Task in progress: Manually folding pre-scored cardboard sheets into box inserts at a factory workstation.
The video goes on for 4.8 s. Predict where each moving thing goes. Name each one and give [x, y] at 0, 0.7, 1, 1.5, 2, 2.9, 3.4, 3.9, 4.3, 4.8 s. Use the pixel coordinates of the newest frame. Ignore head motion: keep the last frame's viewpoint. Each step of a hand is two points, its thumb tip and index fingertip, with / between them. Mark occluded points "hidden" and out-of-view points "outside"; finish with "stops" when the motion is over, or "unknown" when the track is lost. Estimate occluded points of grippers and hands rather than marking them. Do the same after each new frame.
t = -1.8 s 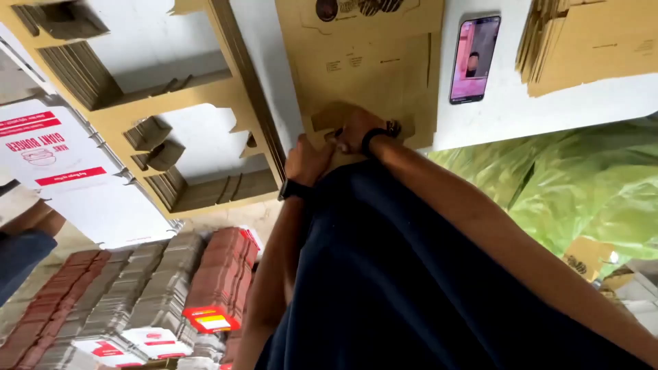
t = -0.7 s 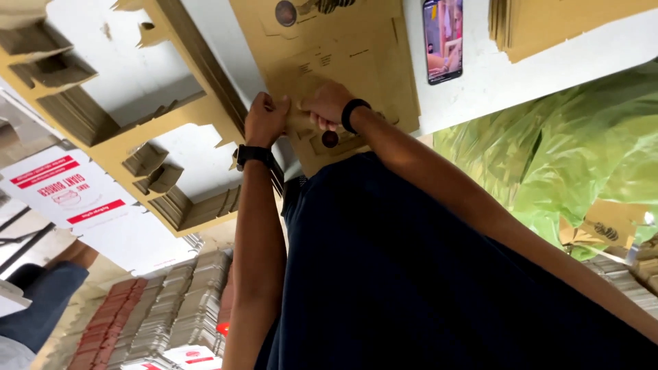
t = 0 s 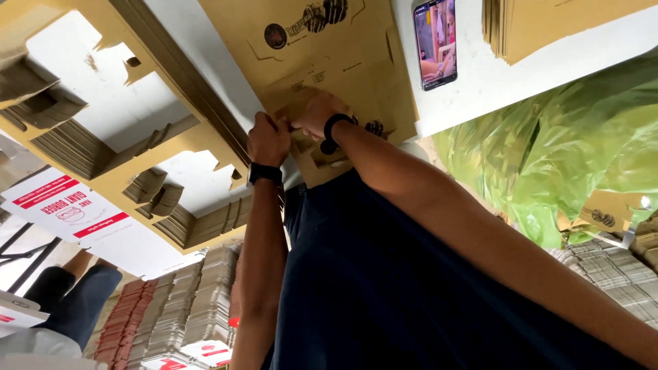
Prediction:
left hand: [282, 119]/[274, 126] [289, 128]/[279, 136] [290, 129]/[280, 135] [289, 129]/[280, 136] [288, 126]/[282, 135] [299, 134]/[286, 136] [303, 134]/[284, 135] [295, 123]/[278, 126] [302, 122]/[285, 126] [320, 148]/[290, 152]
right hand: [294, 123]/[306, 136] [300, 146]/[317, 150] [301, 141]/[317, 146] [300, 136]/[319, 139] [303, 140]/[318, 141] [313, 132]/[320, 142] [315, 130]/[318, 138] [312, 128]/[316, 133] [309, 143]/[313, 142] [316, 139]/[327, 145]

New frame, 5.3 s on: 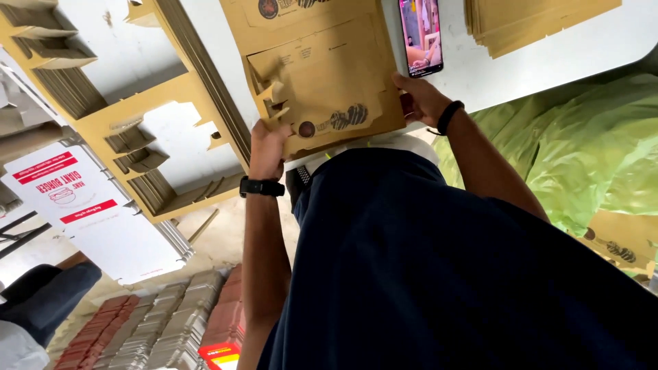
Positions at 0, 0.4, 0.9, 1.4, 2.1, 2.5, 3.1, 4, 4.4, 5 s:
left hand: [295, 122]/[286, 113] [333, 88]/[294, 53] [367, 69]/[309, 27] [373, 91]/[320, 40] [364, 110]/[339, 51] [364, 111]/[339, 52] [371, 110]/[340, 49] [366, 83]/[321, 41] [336, 98]/[318, 34] [359, 90]/[320, 42]
right hand: [388, 70]/[390, 89] [371, 93]/[393, 107] [378, 95]/[382, 95] [382, 98]/[377, 105] [376, 97]/[376, 99] [368, 98]/[360, 101] [368, 95]/[365, 104] [359, 74]/[369, 94] [354, 76]/[371, 88] [373, 55]/[373, 75]

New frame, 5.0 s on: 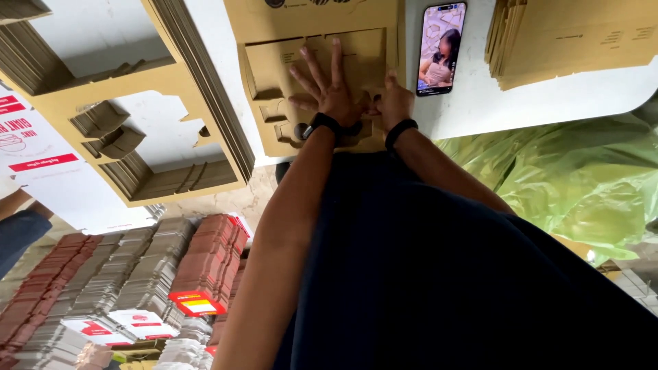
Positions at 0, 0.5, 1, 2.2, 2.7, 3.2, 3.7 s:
brown printed die-cut cardboard sheets: [317, 41] [318, 39] [318, 39] [331, 67] [333, 76] [335, 77] [349, 95]
left hand: [367, 101]/[334, 42] [375, 104]/[334, 41] [370, 108]/[331, 42] [353, 151]/[353, 142] [350, 150]/[352, 142] [345, 139]/[351, 133] [337, 104]/[340, 95]
right hand: [389, 68]/[385, 92] [399, 73]/[393, 70] [399, 66]/[388, 71] [343, 138]/[361, 127] [358, 123]/[365, 119] [363, 124]/[362, 116] [370, 127]/[371, 126]

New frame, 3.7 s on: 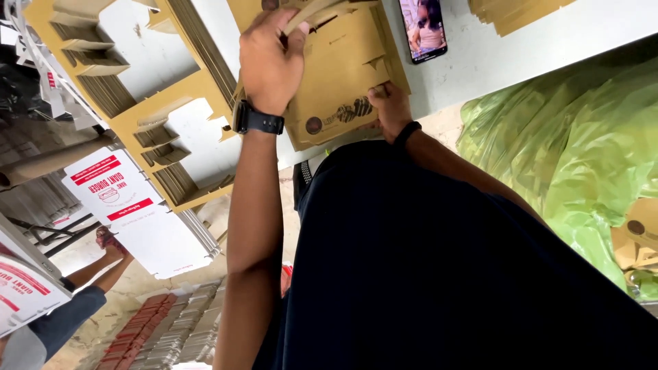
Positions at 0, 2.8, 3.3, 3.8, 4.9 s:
brown printed die-cut cardboard sheets: [308, 15] outside [297, 28] [314, 31] [301, 41]
right hand: [367, 92]/[368, 92] [379, 76]/[400, 35] [363, 57]/[367, 51] [368, 62]/[374, 63] [352, 54]/[371, 47]

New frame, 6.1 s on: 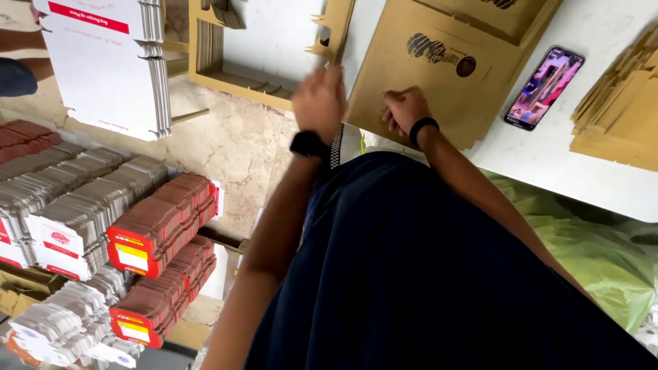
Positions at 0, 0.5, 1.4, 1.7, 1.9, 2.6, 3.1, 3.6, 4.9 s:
brown printed die-cut cardboard sheets: [452, 36] [452, 36] [452, 36] [452, 36] [452, 36] [452, 44] [456, 48] [453, 38] [445, 51]
left hand: [341, 82]/[340, 72] [308, 52]/[317, 50] [210, 20]/[203, 10] [205, 19]/[203, 10] [202, 20]/[201, 5] [369, 105]/[368, 94] [367, 95]/[355, 88] [364, 104]/[354, 99] [374, 117]/[368, 113]
right hand: [383, 97]/[383, 117] [381, 97]/[382, 114] [379, 93]/[381, 116] [379, 92]/[381, 117] [379, 93]/[381, 115] [389, 100]/[390, 116] [380, 111]/[390, 129] [381, 105]/[385, 119] [387, 112]/[390, 119]

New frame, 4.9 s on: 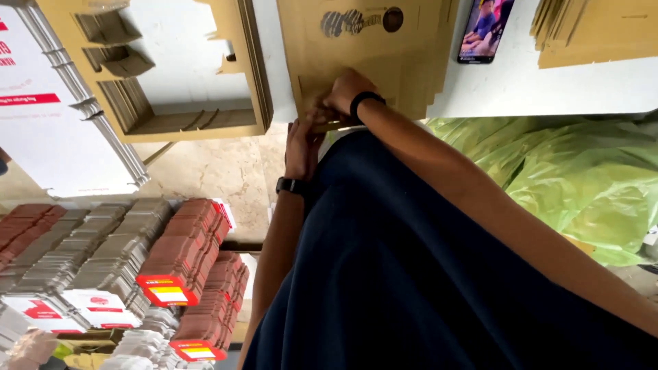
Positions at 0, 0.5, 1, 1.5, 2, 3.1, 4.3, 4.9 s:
brown printed die-cut cardboard sheets: [362, 23] [353, 37] [348, 35] [349, 39] [346, 50] [346, 42] [361, 22] [375, 9]
left hand: [317, 116]/[312, 110] [278, 109]/[287, 96] [295, 102]/[304, 114] [331, 107]/[331, 111] [349, 110]/[352, 114] [355, 108]/[359, 117] [381, 104]/[373, 115] [382, 113]/[421, 54]
right hand: [327, 108]/[334, 113] [332, 108]/[353, 123] [332, 107]/[347, 116] [331, 101]/[354, 114] [362, 115]/[382, 121] [368, 107]/[379, 109] [393, 112]/[390, 126] [401, 114]/[394, 135]

